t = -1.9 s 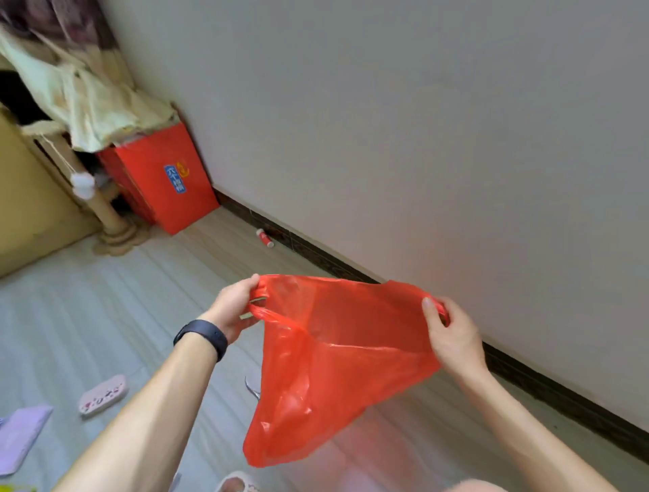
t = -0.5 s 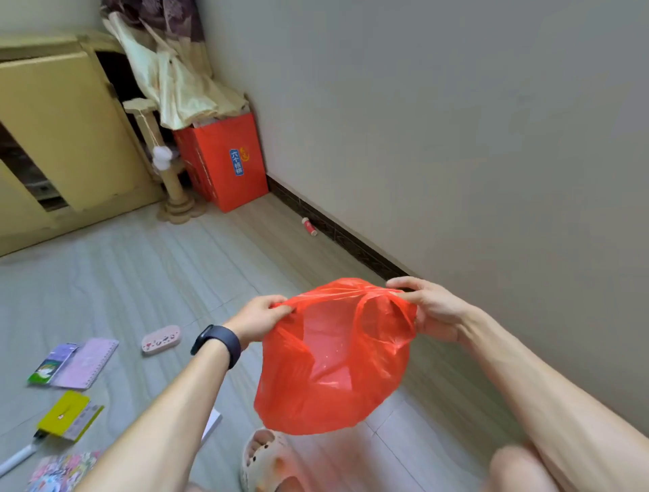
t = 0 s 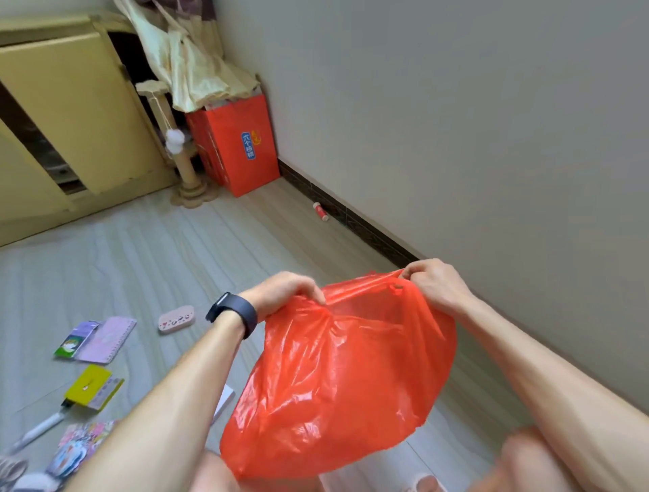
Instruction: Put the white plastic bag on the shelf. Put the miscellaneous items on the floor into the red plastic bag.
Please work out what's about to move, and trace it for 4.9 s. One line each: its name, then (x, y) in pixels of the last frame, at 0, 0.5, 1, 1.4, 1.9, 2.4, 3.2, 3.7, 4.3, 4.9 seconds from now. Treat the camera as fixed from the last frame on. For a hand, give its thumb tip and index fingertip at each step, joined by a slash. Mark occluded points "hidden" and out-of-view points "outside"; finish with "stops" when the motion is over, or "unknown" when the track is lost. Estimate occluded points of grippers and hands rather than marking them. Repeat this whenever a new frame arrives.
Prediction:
red plastic bag: (340, 375) (351, 331) (342, 327) (365, 332) (383, 334) (376, 377) (387, 350) (388, 370) stops
curved metal clip: (300, 336) (300, 336) (300, 336) (300, 336) (300, 336) (300, 336) (300, 336) (310, 334) (353, 303) (377, 357)
left hand: (324, 291)/(325, 304) (290, 283)/(302, 278) (275, 301)/(284, 281) (293, 346)/(294, 301) (372, 317)/(379, 309) (353, 325)/(338, 317) (332, 290)/(333, 288) (314, 335)/(306, 335) (344, 302)/(341, 303) (341, 266)/(345, 255)
right hand: (412, 282)/(397, 291) (411, 308)/(414, 305) (413, 308)/(426, 280) (466, 336)/(442, 289) (439, 330)/(416, 306) (408, 339)/(422, 338) (398, 297)/(395, 285) (355, 346)/(356, 333) (396, 322)/(407, 305) (375, 280)/(372, 269)

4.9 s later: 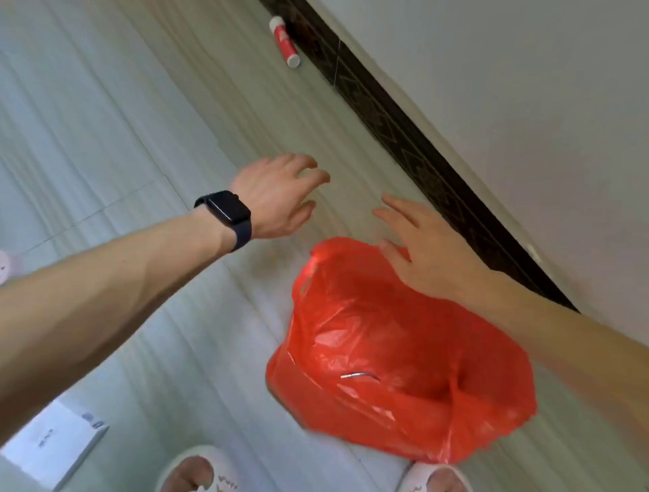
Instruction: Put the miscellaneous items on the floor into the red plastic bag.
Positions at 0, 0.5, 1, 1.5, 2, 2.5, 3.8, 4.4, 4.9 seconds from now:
red and white glue stick: (285, 43) (285, 43) (280, 44) (288, 137) (398, 306) (351, 352) stops
flat white box: (53, 442) (53, 442) (53, 442) (53, 442) (53, 442) (53, 442) (53, 442) (18, 429) outside
left hand: (312, 202)/(323, 174) (285, 121)/(285, 80) (285, 71)/(277, 53) (283, 149)/(282, 124) (361, 311)/(381, 296) (318, 358)/(338, 326) outside outside outside
right hand: (382, 244)/(378, 213) (309, 173)/(315, 145) (311, 175)/(317, 144) (311, 166)/(316, 140) (447, 275)/(441, 263) (424, 400)/(424, 330) outside outside/(18, 429) outside

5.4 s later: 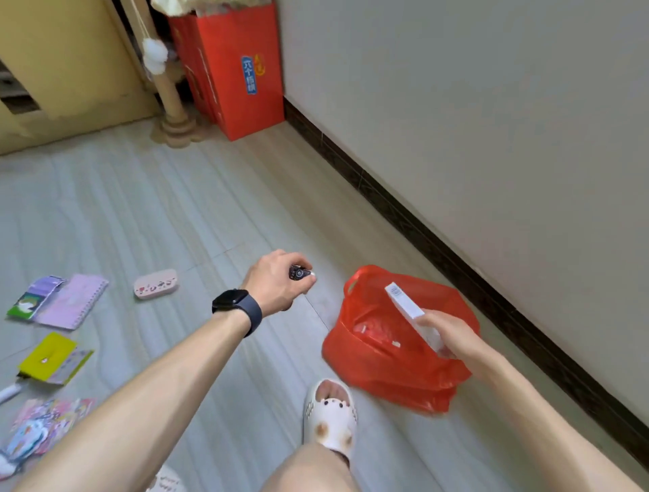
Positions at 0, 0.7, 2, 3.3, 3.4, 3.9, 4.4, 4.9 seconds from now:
flat white box: (414, 314) (393, 324) stops
small black toy camera: (299, 272) (334, 319) (372, 313) hidden hidden hidden hidden (380, 317)
yellow box: (54, 359) (54, 359) (54, 359) (54, 359) (54, 359) (102, 368) (265, 330) (409, 307)
small blue and white cartoon packet: (26, 437) (26, 437) (26, 437) (26, 437) (26, 437) (63, 390) (120, 315) (287, 327)
left hand: (314, 276)/(311, 271) (346, 300)/(341, 299) (277, 379)/(276, 356) (15, 465)/(3, 426) (30, 446)/(21, 412) (45, 444)/(41, 421) (151, 323)/(151, 292) (300, 331)/(302, 298)
right hand: (418, 321)/(413, 320) (389, 347)/(397, 335) (387, 345)/(378, 330) (78, 400)/(64, 382) (76, 390)/(44, 371) (95, 386)/(90, 348) (242, 341)/(243, 331) (408, 303)/(402, 311)

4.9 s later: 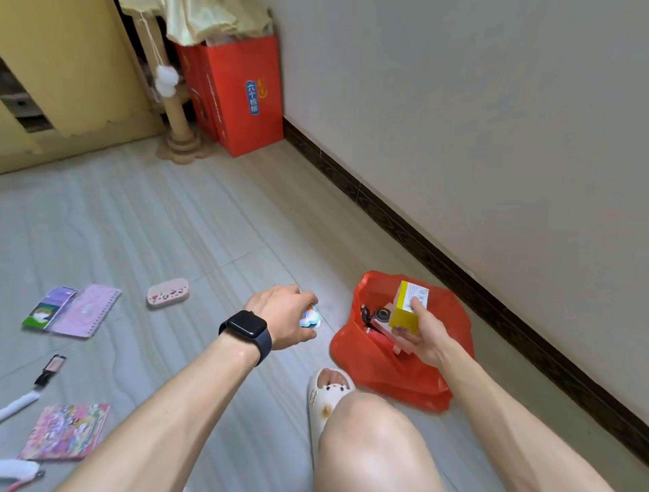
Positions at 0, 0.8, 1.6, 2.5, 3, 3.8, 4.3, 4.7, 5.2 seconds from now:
yellow box: (409, 306) (428, 349) (438, 361) stops
small blue and white cartoon packet: (309, 318) (327, 304) (385, 318) (410, 370) stops
pink oval case: (167, 293) (167, 293) (167, 293) (167, 293) (167, 293) (178, 297) (257, 342) (407, 353) (410, 324)
colorful cartoon booklet: (67, 431) (67, 431) (67, 431) (67, 431) (67, 431) (95, 415) (173, 382) (256, 307) (348, 324)
left hand: (318, 323)/(317, 295) (336, 314)/(332, 276) (333, 328)/(332, 293) (157, 334)/(156, 307) (3, 490)/outside (119, 420)/(65, 406) (173, 384)/(141, 360) (258, 332)/(251, 266) (360, 356)/(348, 293)
right hand: (409, 300)/(404, 308) (411, 346)/(419, 337) (393, 322)/(397, 315) (212, 299)/(193, 275) (86, 360)/(61, 344) (173, 312)/(157, 292) (235, 346)/(232, 315) (401, 356)/(411, 345) (388, 327)/(380, 340)

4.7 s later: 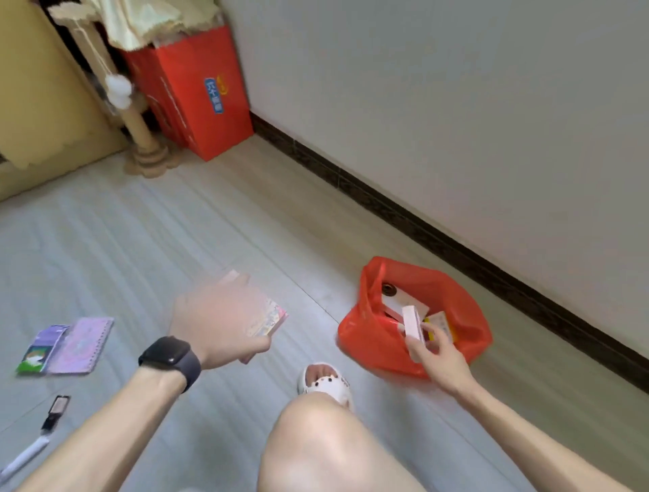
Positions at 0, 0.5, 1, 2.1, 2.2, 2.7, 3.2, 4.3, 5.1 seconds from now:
pink oval case: (413, 330) (412, 299) stops
colorful cartoon booklet: (256, 314) (354, 313) (431, 305) (403, 330) stops
red and white glue stick: hidden hidden hidden hidden hidden hidden hidden outside (146, 286)
white gadget with pink strap: outside outside outside outside outside outside outside (131, 428) (244, 254)
left hand: (262, 340)/(244, 274) (368, 345)/(346, 284) (393, 296)/(391, 280) (383, 313)/(384, 275) (364, 304)/(366, 266) (2, 439)/outside outside outside (158, 295)/(137, 292)
right hand: (408, 337)/(416, 324) (391, 310)/(385, 324) (445, 310)/(442, 306) (443, 318)/(441, 280) (420, 306)/(415, 272) (162, 333)/(131, 295) (32, 463)/outside (157, 431)/(136, 429) (236, 279)/(248, 269)

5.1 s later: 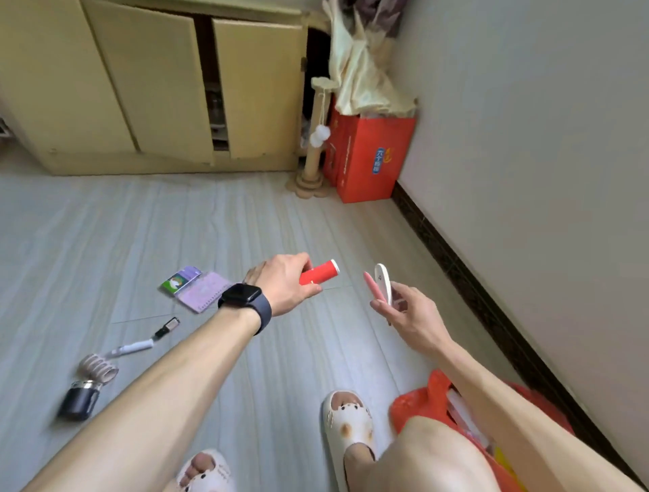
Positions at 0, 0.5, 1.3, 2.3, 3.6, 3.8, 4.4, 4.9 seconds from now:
red and white glue stick: (318, 273) (412, 357) (480, 409) hidden hidden hidden hidden hidden
white gadget with pink strap: (382, 286) (527, 450) hidden hidden hidden hidden hidden hidden
black and silver mini shaver: (80, 400) (80, 400) (80, 400) (80, 400) (80, 400) (92, 396) (143, 406) (306, 272)
small flat pink box: (112, 426) (112, 426) (112, 426) (112, 426) (112, 426) (112, 426) (227, 388) (360, 325)
left hand: (321, 283)/(307, 273) (416, 368)/(402, 356) (485, 418)/(483, 398) (360, 335)/(370, 310) (97, 408)/(81, 379) (101, 388)/(91, 369) (149, 410)/(141, 393) (309, 292)/(313, 255)
right hand: (372, 302)/(380, 299) (519, 454)/(523, 454) (496, 408)/(485, 407) (446, 355)/(438, 334) (153, 421)/(143, 393) (124, 442)/(99, 417) (231, 388)/(220, 382) (343, 327)/(360, 317)

